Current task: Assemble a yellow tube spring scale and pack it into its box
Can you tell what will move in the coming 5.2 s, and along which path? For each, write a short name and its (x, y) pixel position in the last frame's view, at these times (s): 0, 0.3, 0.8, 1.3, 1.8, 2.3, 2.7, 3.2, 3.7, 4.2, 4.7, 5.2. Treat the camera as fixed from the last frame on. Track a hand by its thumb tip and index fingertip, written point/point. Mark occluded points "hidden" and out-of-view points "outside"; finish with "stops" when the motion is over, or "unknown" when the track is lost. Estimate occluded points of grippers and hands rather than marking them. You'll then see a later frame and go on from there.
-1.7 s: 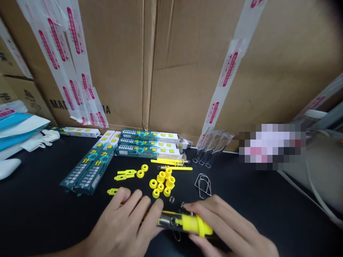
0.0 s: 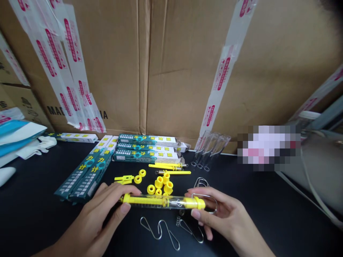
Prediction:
yellow tube spring scale: (163, 202) (166, 199) (170, 197) (178, 182) (169, 197) (170, 199) (168, 199) (183, 218) (184, 200) (186, 202) (215, 183) (229, 173)
metal wire loop handle: (206, 203) (206, 196) (203, 188) (214, 178) (202, 187) (204, 191) (204, 191) hidden hidden hidden (231, 168) (243, 161)
left hand: (124, 201)/(136, 192) (128, 204)/(137, 190) (128, 195)/(138, 191) (110, 178)/(123, 179) (123, 189)/(135, 182) (138, 217)/(139, 198) (135, 209)/(136, 200) (144, 224)/(144, 207) (134, 205)/(143, 200) (139, 215)/(145, 222) (132, 169)/(137, 165) (134, 142)/(134, 136)
right hand: (189, 209)/(188, 193) (192, 203)/(193, 192) (209, 185)/(198, 186) (219, 176)/(210, 177) (205, 183)/(197, 185) (203, 182)/(196, 186) (211, 181)/(194, 176) (209, 214)/(184, 182) (203, 192)/(190, 185) (206, 190)/(190, 179) (230, 177)/(209, 168) (240, 164)/(223, 163)

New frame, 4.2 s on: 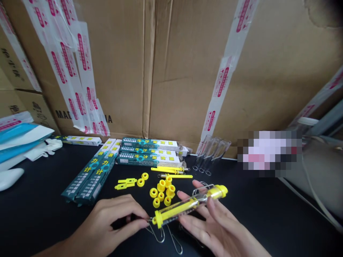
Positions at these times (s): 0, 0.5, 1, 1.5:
yellow tube spring scale: (189, 205) (217, 186) (230, 177) (236, 177)
long teal and white box: (150, 143) (150, 143) (151, 144) (143, 167)
metal wire loop handle: hidden (232, 172) (244, 166) (248, 162)
left hand: (143, 217)/(148, 224) (137, 171)/(141, 168) (137, 146)/(137, 139) (113, 163)/(119, 157)
right hand: (208, 194)/(192, 182) (231, 181)/(211, 172) (241, 168)/(224, 168) (245, 167)/(229, 166)

